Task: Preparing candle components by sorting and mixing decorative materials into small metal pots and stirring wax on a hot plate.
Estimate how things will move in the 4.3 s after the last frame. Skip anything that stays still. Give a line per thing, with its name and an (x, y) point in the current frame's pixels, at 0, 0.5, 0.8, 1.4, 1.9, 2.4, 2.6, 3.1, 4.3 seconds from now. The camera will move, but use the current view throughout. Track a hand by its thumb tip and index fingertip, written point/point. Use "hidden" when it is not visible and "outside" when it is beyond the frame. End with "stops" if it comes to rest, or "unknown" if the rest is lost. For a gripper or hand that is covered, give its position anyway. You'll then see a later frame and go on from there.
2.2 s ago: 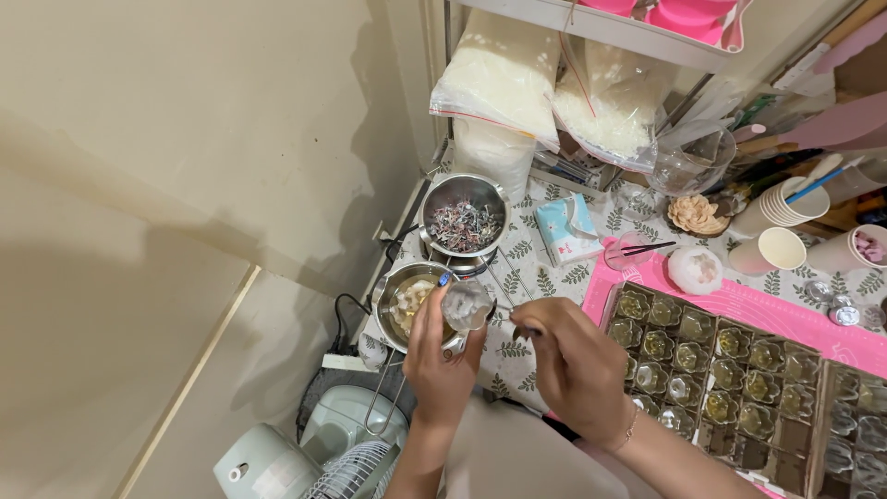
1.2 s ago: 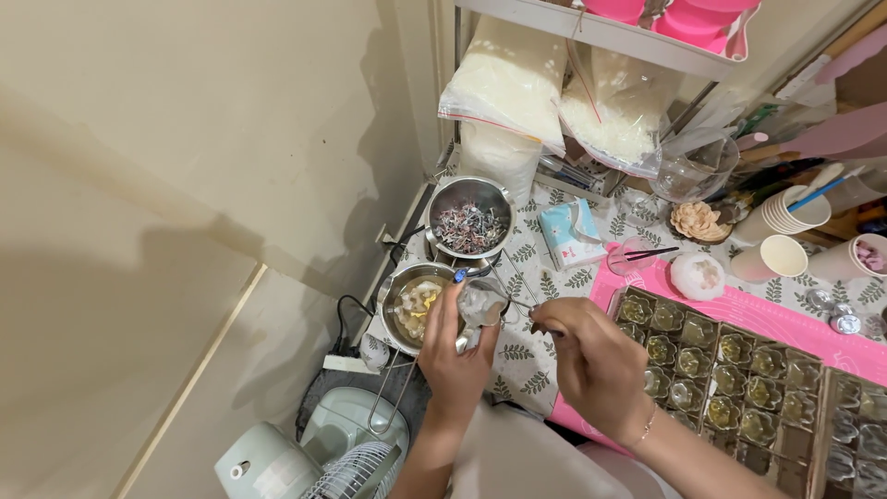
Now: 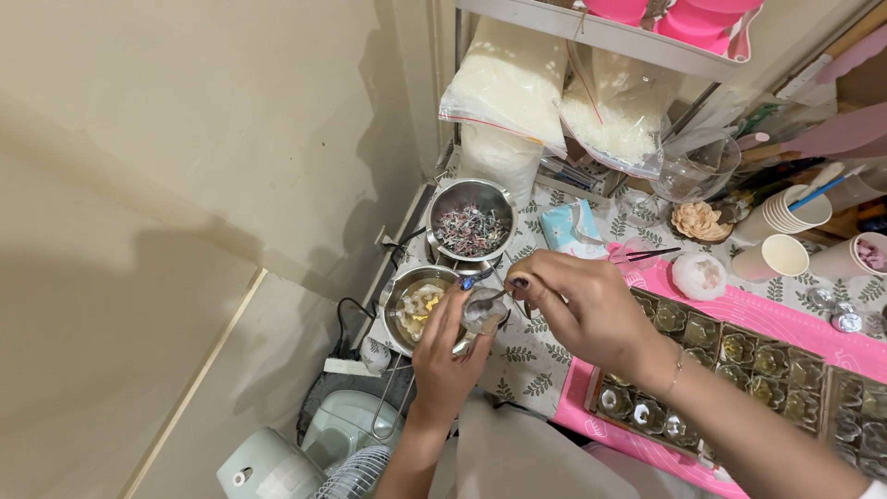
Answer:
small flower-shaped glass cup: (484, 310) (463, 304) (449, 302) (418, 320) (420, 311) (406, 305) (402, 307) stops
small metal spoon: (496, 297) (491, 298) (485, 298) (451, 305) (435, 300) (424, 296) (419, 299) (440, 303) (459, 300)
left hand: (487, 326)/(461, 289) (481, 318)/(438, 290) (465, 310)/(427, 286) (427, 326)/(396, 303) (424, 329)/(401, 293) (405, 324)/(394, 283) (397, 327)/(394, 288) (408, 334)/(410, 292) (397, 332)/(401, 296)
right hand: (521, 283)/(516, 281) (525, 284)/(514, 292) (527, 285)/(509, 294) (497, 301)/(479, 301) (456, 299)/(446, 293) (453, 288)/(435, 290) (441, 290)/(428, 295) (461, 293)/(447, 299) (475, 295)/(468, 293)

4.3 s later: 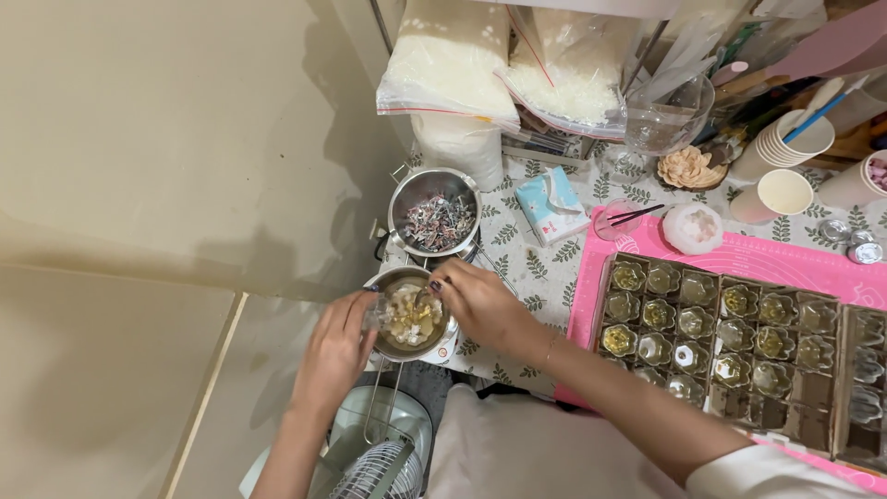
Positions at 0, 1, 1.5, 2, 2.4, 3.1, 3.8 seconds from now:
small flower-shaped glass cup: (376, 312) (354, 341) (357, 347) (348, 351) (353, 351) (370, 347) (342, 361)
small metal spoon: (424, 292) (440, 331) (443, 327) (431, 330) (432, 326) (437, 337) (431, 339)
left hand: (372, 331)/(369, 295) (369, 354)/(333, 329) (373, 359)/(336, 337) (368, 363)/(327, 343) (372, 364)/(329, 343) (390, 360)/(348, 337) (366, 371)/(320, 355)
right hand: (439, 285)/(434, 283) (474, 360)/(454, 337) (479, 344)/(460, 329) (446, 363)/(432, 343) (452, 360)/(436, 335) (465, 374)/(447, 346) (450, 376)/(436, 360)

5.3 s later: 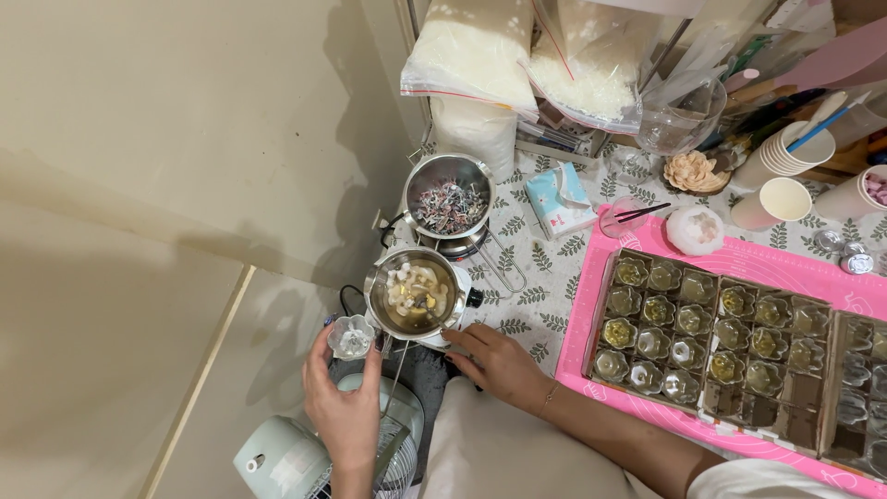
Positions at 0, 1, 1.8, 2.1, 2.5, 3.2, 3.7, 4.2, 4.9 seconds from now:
small flower-shaped glass cup: (351, 337) (642, 363) (855, 466) (847, 453) (847, 453) hidden hidden hidden hidden
white paper tissue: hidden hidden hidden hidden hidden hidden (572, 177) (489, 270) (485, 340)
left hand: (373, 349)/(329, 327) (654, 395)/(659, 332) (853, 484)/outside (843, 482)/(886, 447) (816, 386)/(827, 339) (612, 362)/(611, 348) (476, 349)/(446, 325) (484, 322)/(488, 290) (463, 364)/(450, 343)
right hand: (451, 361)/(446, 336) (628, 402)/(660, 360) outside outside outside (585, 239)/(585, 216) (585, 184)/(587, 179) (547, 323)/(535, 310) (494, 344)/(479, 339)

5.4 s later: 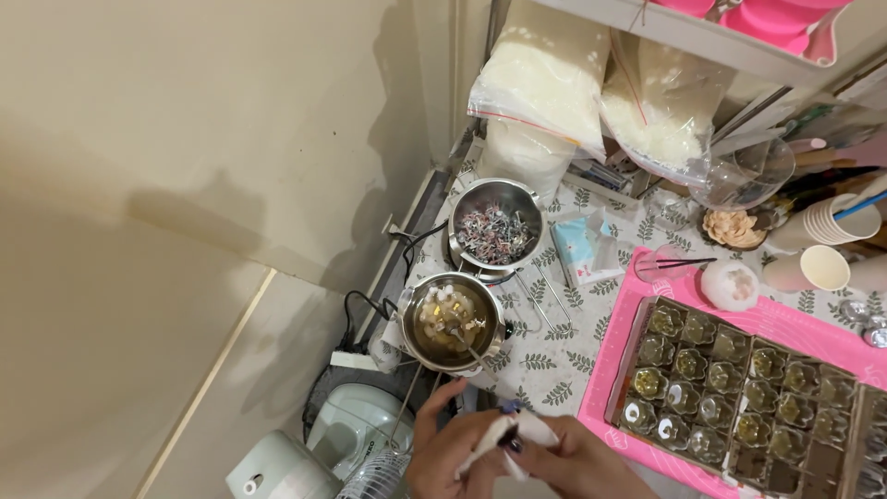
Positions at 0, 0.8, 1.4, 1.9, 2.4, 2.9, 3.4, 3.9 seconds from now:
small metal spoon: (468, 348) (469, 355) (488, 344) (554, 257) (523, 239) (525, 237) (520, 248) (516, 240)
white paper tissue: (507, 438) (293, 460) (323, 449) (439, 454) (581, 425) (590, 395) (597, 389) (596, 391)
left hand: (512, 452)/(510, 422) (248, 439)/(285, 421) (275, 413)/(290, 399) (451, 419)/(443, 420) (584, 371)/(557, 359) (573, 332)/(565, 321) (562, 329)/(577, 318) (564, 335)/(578, 327)
right hand: (515, 454)/(496, 453) (488, 391)/(474, 368) (510, 374)/(498, 354) (575, 263)/(559, 258) (532, 248)/(525, 236) (538, 244)/(530, 233) (534, 248)/(527, 236) (528, 242)/(521, 232)

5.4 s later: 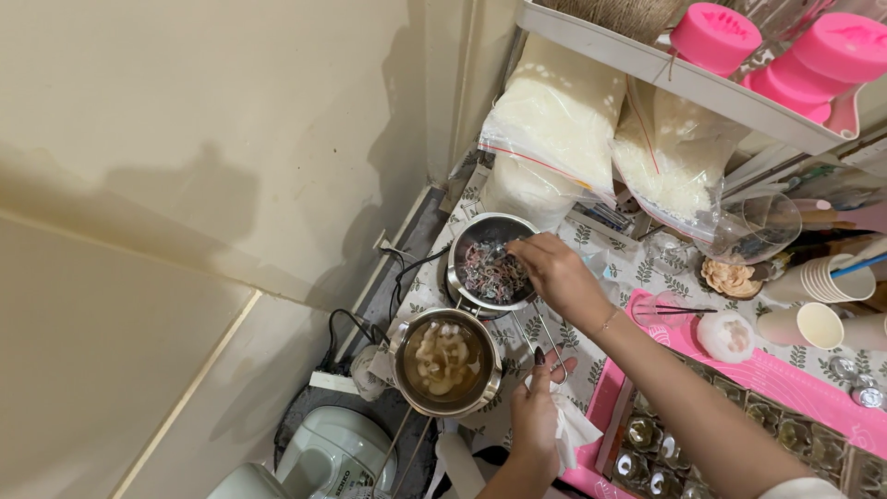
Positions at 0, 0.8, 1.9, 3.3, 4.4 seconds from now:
small metal spoon: (502, 255) (538, 258) (520, 256) (523, 272) (518, 268)
right hand: (521, 261)/(514, 245) (552, 252)/(550, 246) (535, 256)/(529, 244) (537, 274)/(530, 263) (533, 275)/(528, 261)

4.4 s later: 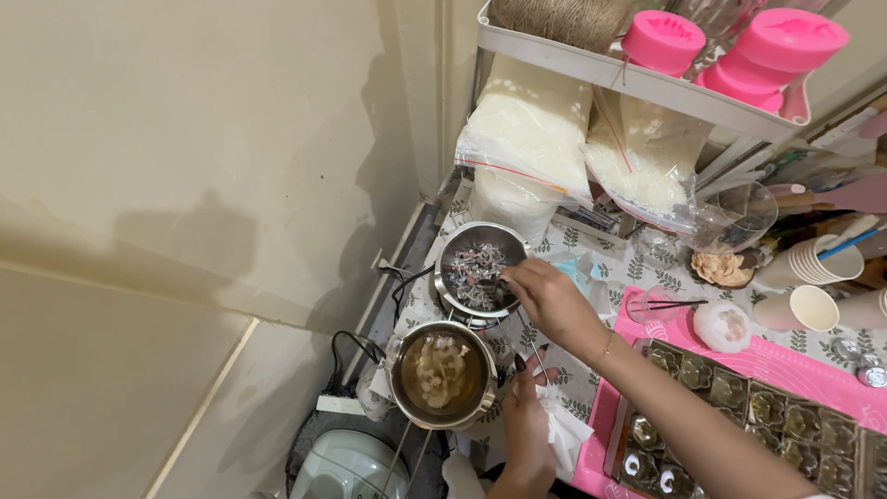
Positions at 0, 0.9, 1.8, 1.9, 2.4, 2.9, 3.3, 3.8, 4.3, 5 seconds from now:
small metal spoon: (496, 281) (511, 274) (497, 288) (498, 279) (496, 275) (485, 265) (495, 268) (495, 275) (499, 263) (509, 264)
right hand: (511, 286)/(505, 274) (521, 271)/(520, 264) (513, 295)/(506, 285) (514, 294)/(510, 282) (507, 286)/(503, 272) (493, 272)/(487, 264) (506, 274)/(501, 262) (508, 283)/(503, 268) (514, 268)/(508, 258) (523, 272)/(517, 262)

